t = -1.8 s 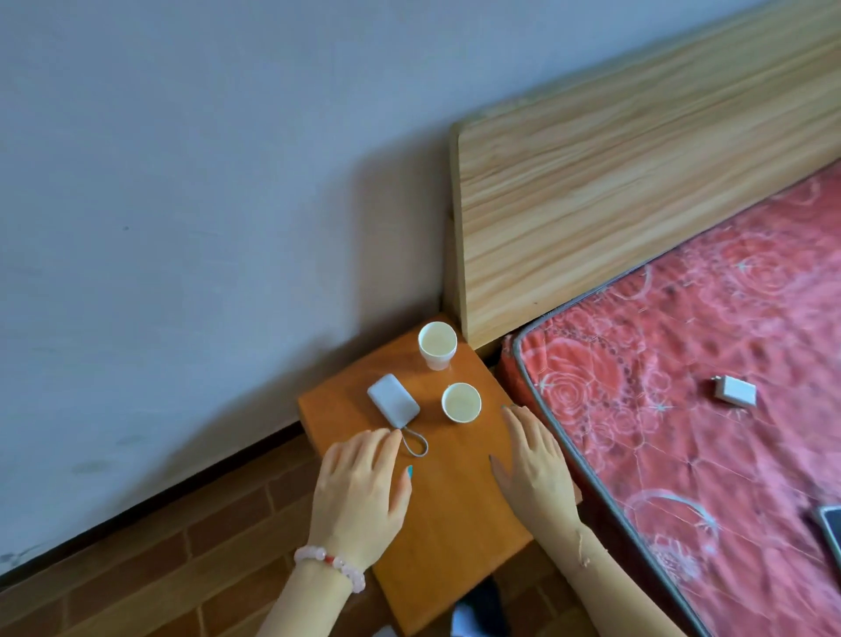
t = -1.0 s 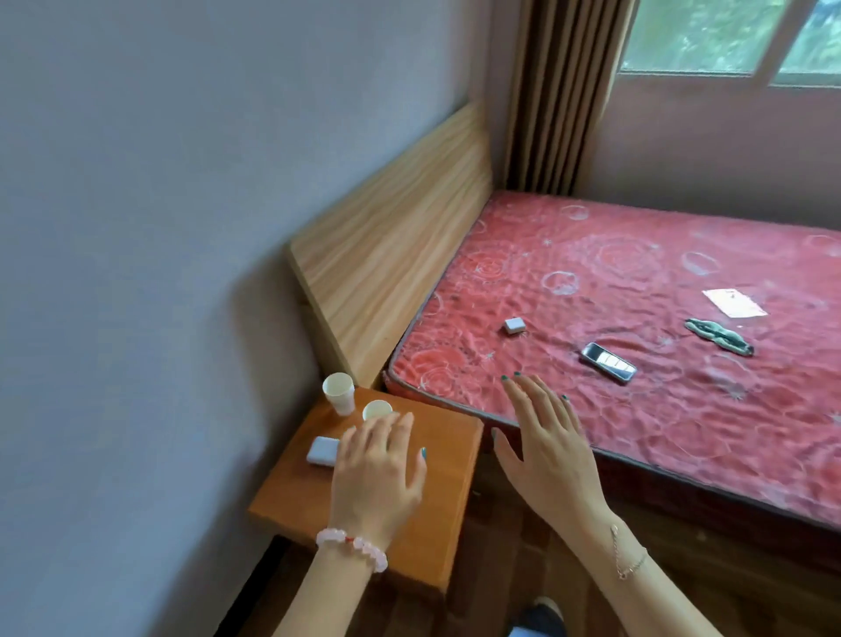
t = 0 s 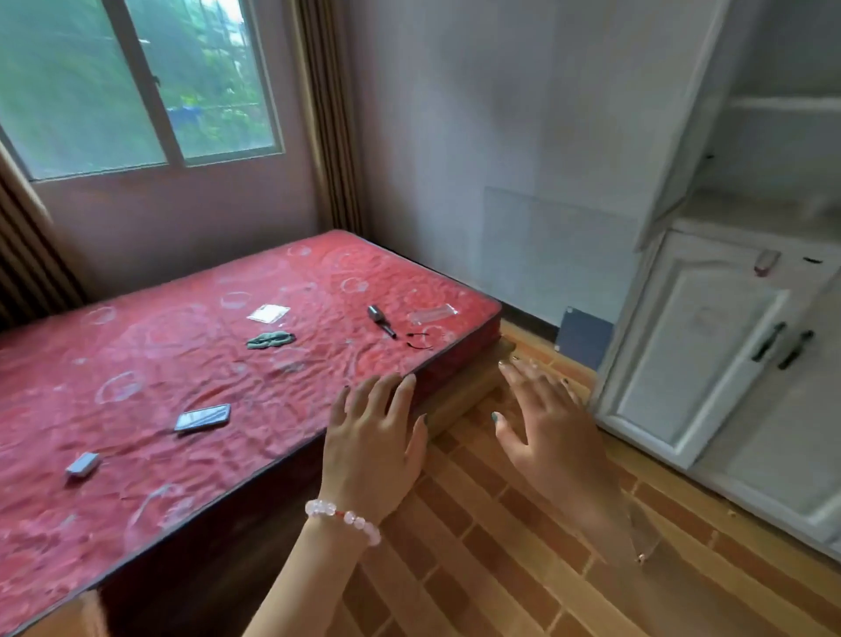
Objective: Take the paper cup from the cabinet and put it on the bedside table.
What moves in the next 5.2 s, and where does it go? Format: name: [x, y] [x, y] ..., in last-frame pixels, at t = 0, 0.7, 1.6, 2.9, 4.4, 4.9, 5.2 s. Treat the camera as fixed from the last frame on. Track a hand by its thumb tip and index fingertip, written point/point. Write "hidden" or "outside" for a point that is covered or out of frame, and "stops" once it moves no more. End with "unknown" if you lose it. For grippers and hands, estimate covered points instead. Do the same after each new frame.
white paper cup: hidden [836, 197] [836, 197] [833, 194] [838, 215] [795, 244] [745, 254]
left hand: [420, 415]/[408, 385] [746, 342]/[730, 322] [798, 260]/[793, 251] [787, 192]/[780, 190] [832, 195]/[826, 194] [824, 215]/[782, 232] [768, 235]/[724, 250]
right hand: [496, 412]/[503, 367] outside outside [807, 202]/outside [823, 227]/[840, 213] [790, 254]/[791, 240] [745, 259]/[740, 246]

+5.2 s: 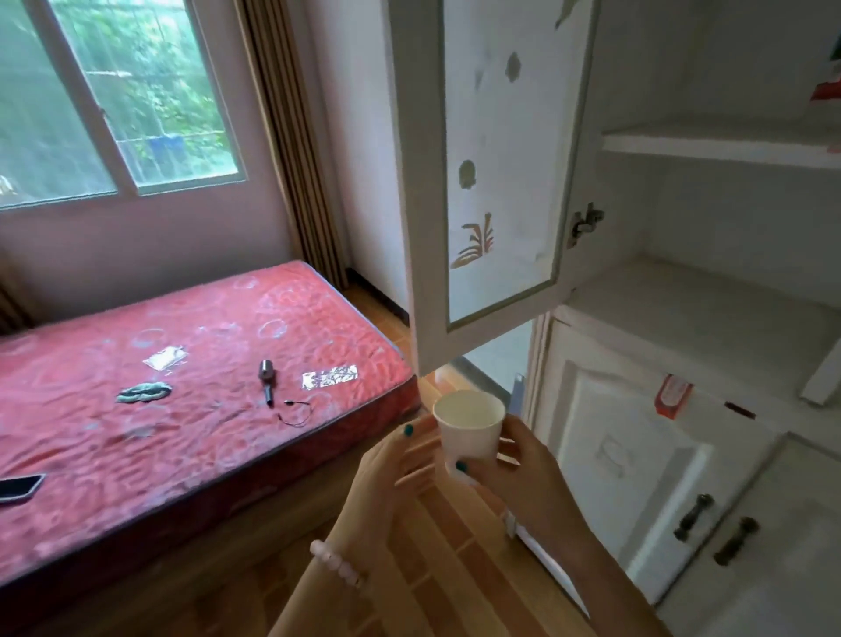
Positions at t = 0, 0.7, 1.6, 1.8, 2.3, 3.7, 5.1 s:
white paper cup: [468, 431] outside outside outside outside outside outside
left hand: [441, 429]/[436, 418] outside unknown
right hand: [451, 448]/[480, 407] outside outside outside outside outside outside

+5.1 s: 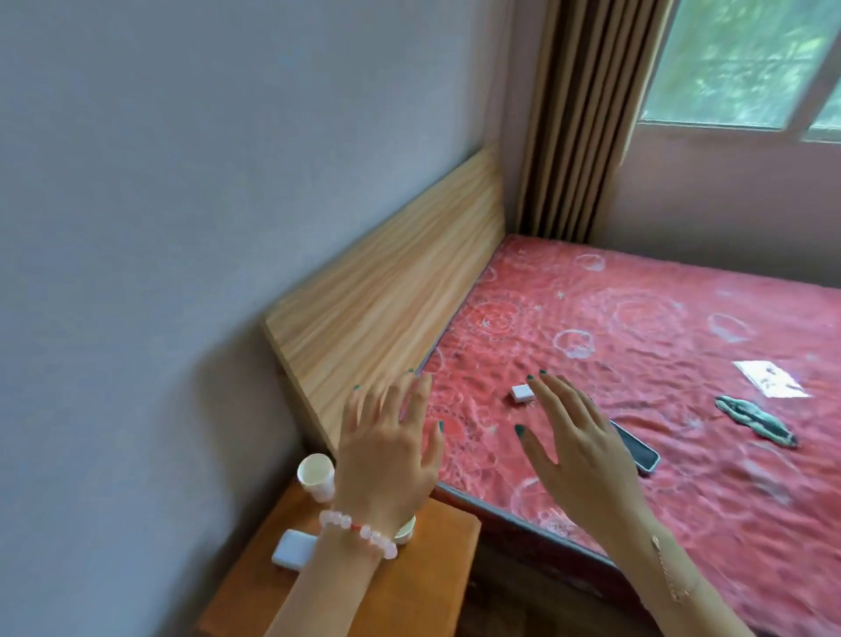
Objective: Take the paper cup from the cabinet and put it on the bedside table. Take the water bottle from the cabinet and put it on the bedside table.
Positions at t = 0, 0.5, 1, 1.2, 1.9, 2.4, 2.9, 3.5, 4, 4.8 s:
left hand: [435, 421]/[425, 380] outside unknown
right hand: [521, 424]/[530, 379] outside unknown

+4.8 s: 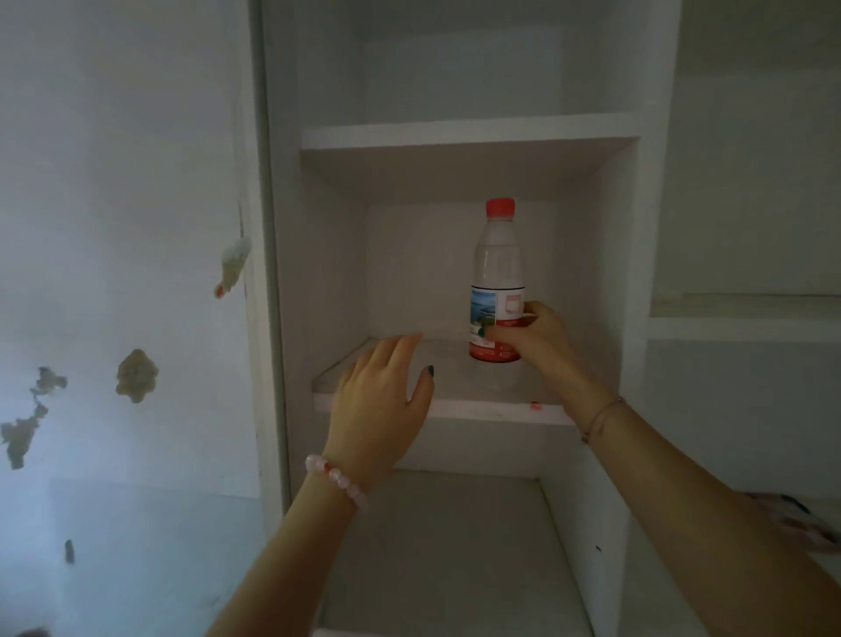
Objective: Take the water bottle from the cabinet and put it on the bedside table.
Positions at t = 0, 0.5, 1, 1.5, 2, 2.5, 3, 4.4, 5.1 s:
water bottle with red cap: [497, 292] [530, 371] [521, 565] outside hidden hidden hidden hidden hidden
left hand: [427, 366]/[422, 331] [467, 353]/[490, 319] [481, 574]/[480, 483] outside unknown
right hand: [481, 332]/[498, 308] [505, 425]/[532, 373] outside/[528, 560] outside unknown

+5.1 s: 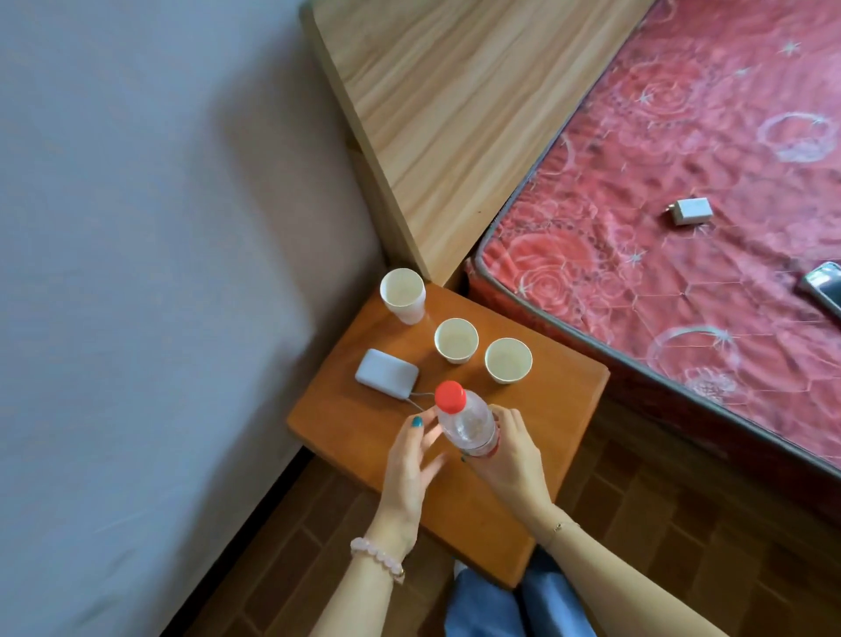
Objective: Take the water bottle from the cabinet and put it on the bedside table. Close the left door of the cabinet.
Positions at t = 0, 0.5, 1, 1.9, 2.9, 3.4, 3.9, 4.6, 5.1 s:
water bottle with red cap: [468, 422] [466, 418] [470, 427] [479, 465] [479, 465] hidden hidden hidden hidden
left hand: [420, 415]/[445, 404] [417, 411]/[444, 402] [434, 425]/[458, 415] outside/[708, 266] unknown
right hand: [454, 450]/[478, 412] [449, 437]/[470, 404] [464, 455]/[481, 404] outside unknown

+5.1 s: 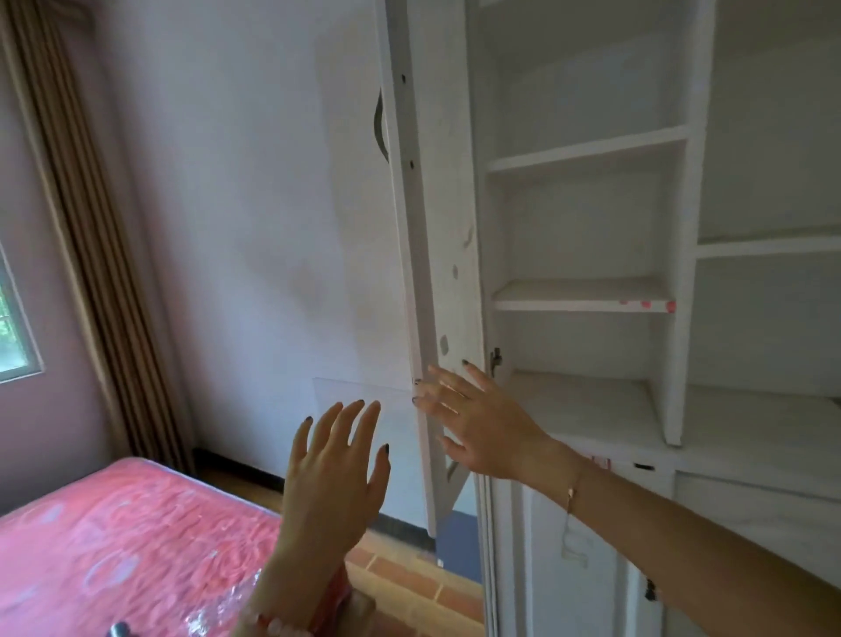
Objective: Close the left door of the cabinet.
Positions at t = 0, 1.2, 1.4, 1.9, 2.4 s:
white cabinet door with glass panel: [440, 223] [525, 283] [549, 281] [577, 253] [581, 253]
left hand: [383, 444]/[371, 420] [500, 467]/[488, 445] [533, 472]/[523, 450] [578, 420]/[562, 430] [596, 412]/[577, 419]
right hand: [439, 443]/[420, 402] [581, 440]/[567, 409] [632, 434]/[631, 405] [660, 404]/[668, 364] [658, 383]/[666, 350]

